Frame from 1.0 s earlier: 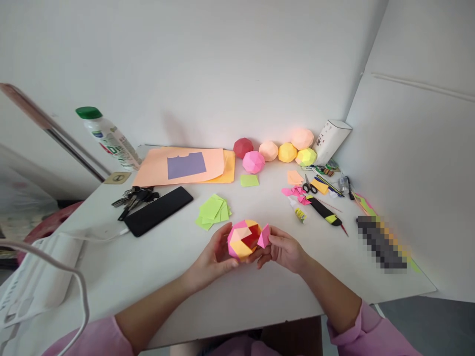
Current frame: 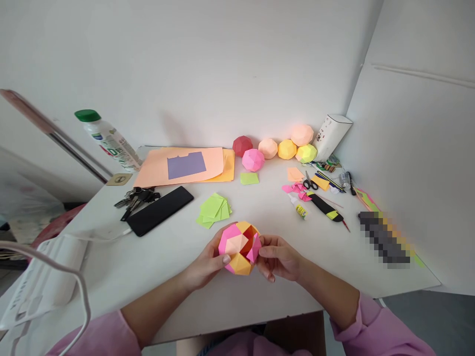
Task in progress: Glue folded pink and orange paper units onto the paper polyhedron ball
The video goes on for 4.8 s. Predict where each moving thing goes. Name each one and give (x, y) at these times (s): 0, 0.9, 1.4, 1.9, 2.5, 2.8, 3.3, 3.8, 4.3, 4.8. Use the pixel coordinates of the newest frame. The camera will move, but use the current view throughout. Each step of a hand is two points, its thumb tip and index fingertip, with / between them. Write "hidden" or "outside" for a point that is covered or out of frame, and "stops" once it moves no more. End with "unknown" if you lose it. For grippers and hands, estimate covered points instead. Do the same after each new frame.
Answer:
folded pink paper unit: (254, 248) (252, 252) (253, 252) (253, 254) (253, 255) (252, 254) (250, 255) (250, 257) (245, 264) (246, 264)
left hand: (232, 255)/(241, 228) (233, 258)/(242, 229) (232, 258)/(241, 227) (232, 262)/(240, 227) (234, 262)/(240, 227) (236, 264)/(239, 224) (236, 257)/(237, 226) (238, 256)/(238, 226) stops
right hand: (259, 250)/(258, 254) (256, 251)/(255, 255) (255, 253)/(264, 253) (255, 255)/(265, 253) (254, 257)/(264, 255) (254, 253)/(261, 255) (251, 254)/(258, 258) (250, 254)/(259, 260) (246, 265)/(255, 266) (246, 261)/(255, 265)

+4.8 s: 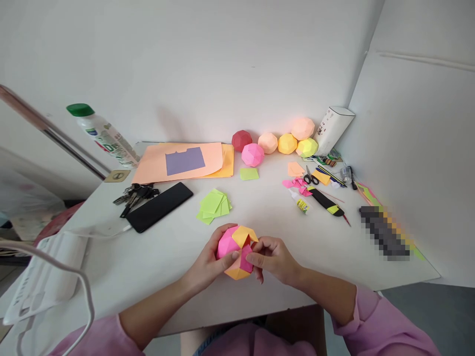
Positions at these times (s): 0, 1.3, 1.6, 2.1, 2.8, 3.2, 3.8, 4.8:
folded pink paper unit: (246, 259) (248, 260) (248, 260) (252, 252) (251, 247) (252, 247) (252, 250) (250, 247)
left hand: (239, 249)/(237, 227) (241, 253)/(238, 229) (242, 254)/(238, 229) (246, 270)/(238, 223) (246, 280)/(238, 226) (247, 278)/(237, 227) (247, 280)/(238, 226) (245, 269)/(236, 225)
right hand: (247, 256)/(256, 260) (245, 259)/(251, 262) (245, 259)/(251, 263) (251, 246)/(256, 257) (248, 255)/(258, 258) (247, 258)/(256, 260) (248, 268)/(244, 263) (247, 267)/(249, 261)

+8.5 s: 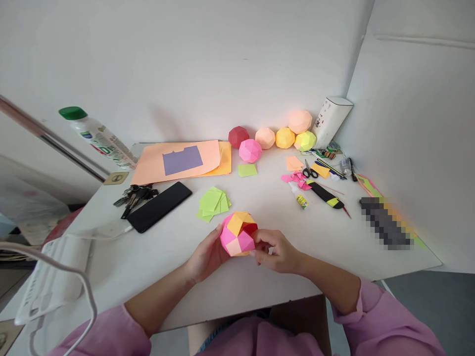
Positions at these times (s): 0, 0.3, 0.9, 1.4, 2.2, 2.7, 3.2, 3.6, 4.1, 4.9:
open pink and orange paper polyhedron ball: (239, 233) (242, 227) (244, 224) (245, 229) (246, 225) stops
folded pink paper unit: hidden hidden hidden hidden hidden hidden (313, 186) (286, 214) (246, 266) (246, 264)
left hand: (223, 222)/(247, 223) (225, 227)/(234, 211) (227, 231)/(227, 211) (227, 231)/(229, 212) (240, 243)/(231, 211) (238, 239)/(232, 211) (240, 243)/(233, 211) (233, 253)/(236, 248) (247, 270)/(249, 274) (247, 267)/(246, 275)
right hand: (253, 255)/(255, 253) (260, 244)/(261, 242) (277, 218)/(269, 214) (300, 185)/(297, 184) (298, 186)/(298, 194) (300, 187)/(301, 195) (317, 181)/(310, 182) (288, 216)/(288, 210) (252, 274)/(252, 275) (300, 202)/(300, 191)

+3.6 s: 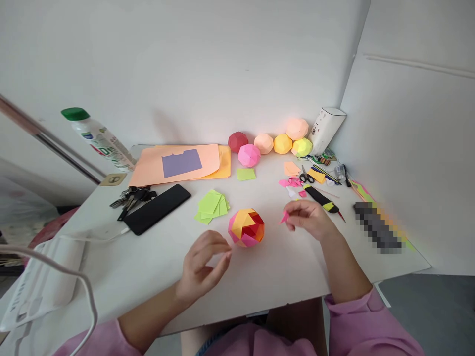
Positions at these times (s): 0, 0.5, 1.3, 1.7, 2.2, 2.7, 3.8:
folded pink paper unit: (285, 217) (245, 267) (246, 266) (248, 268) (250, 272) (251, 275) (250, 277)
small glue bottle with yellow label: (295, 197) (295, 197) (295, 200) (303, 201) (269, 237) (266, 238) (264, 236)
left hand: (232, 254)/(236, 250) (247, 272)/(248, 275) (247, 268)/(246, 276) (248, 268)/(248, 278) (253, 269)/(250, 278) (253, 270)/(251, 279) (253, 271)/(250, 282)
right hand: (287, 219)/(286, 213) (251, 276)/(251, 276) (297, 205)/(297, 195) (315, 199)/(309, 194) (279, 237)/(277, 231) (275, 244)/(277, 235) (272, 236)/(273, 232)

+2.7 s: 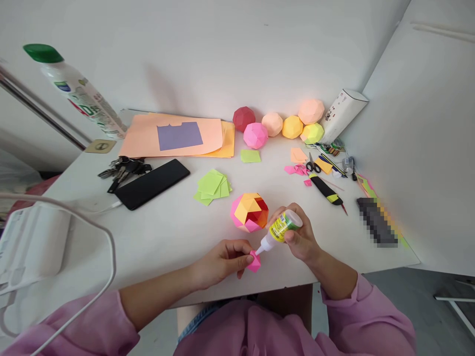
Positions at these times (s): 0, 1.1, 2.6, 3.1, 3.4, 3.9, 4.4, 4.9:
folded pink paper unit: (254, 261) (253, 262) (242, 240) (247, 237) (248, 240) (252, 243) hidden hidden
small glue bottle with yellow label: (281, 228) (277, 226) (286, 234) (276, 239) (284, 222) stops
left hand: (258, 258)/(253, 265) (257, 257)/(251, 267) (234, 241)/(244, 244) (239, 238)/(250, 239) (241, 241)/(251, 243) (243, 245)/(253, 246) stops
right hand: (287, 235)/(285, 224) (283, 226)/(281, 221) (288, 253)/(286, 221) (273, 261)/(276, 226) (292, 234)/(286, 207) (287, 237)/(284, 207) stops

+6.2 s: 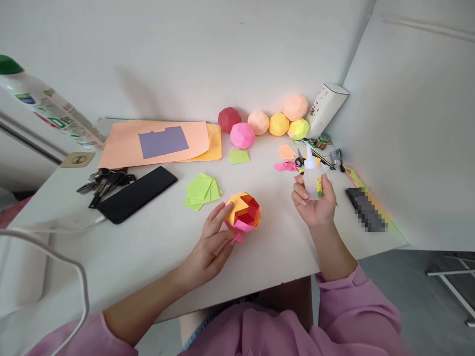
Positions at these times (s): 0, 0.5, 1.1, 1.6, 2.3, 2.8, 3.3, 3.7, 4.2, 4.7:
open pink and orange paper polyhedron ball: (243, 213) (250, 216) (257, 224) (246, 224) (239, 215) (243, 212) (237, 209) (238, 207) (243, 209) (244, 214)
folded pink paper unit: (238, 236) (236, 236) (238, 243) (229, 239) (232, 238) (233, 238) (234, 233) (233, 229) (237, 232) hidden
small glue bottle with yellow label: (312, 178) (286, 194) (274, 209) (249, 194) (237, 188) (254, 174) (260, 179) (260, 178) (261, 182) (260, 183)
left hand: (229, 241)/(238, 243) (228, 238)/(236, 242) (230, 242)/(241, 244) (225, 234)/(232, 243) (223, 229)/(235, 232) (223, 243)/(239, 244) (225, 236)/(238, 234) (225, 230)/(237, 230) (230, 233)/(241, 233) (234, 238)/(246, 235)
right hand: (321, 170)/(307, 177) (291, 189)/(282, 187) (281, 200)/(270, 200) (248, 182)/(246, 187) (233, 173)/(234, 180) (252, 172)/(250, 168) (257, 180)/(255, 174) (258, 180)/(258, 172) (256, 182)/(259, 175) (255, 181)/(259, 176)

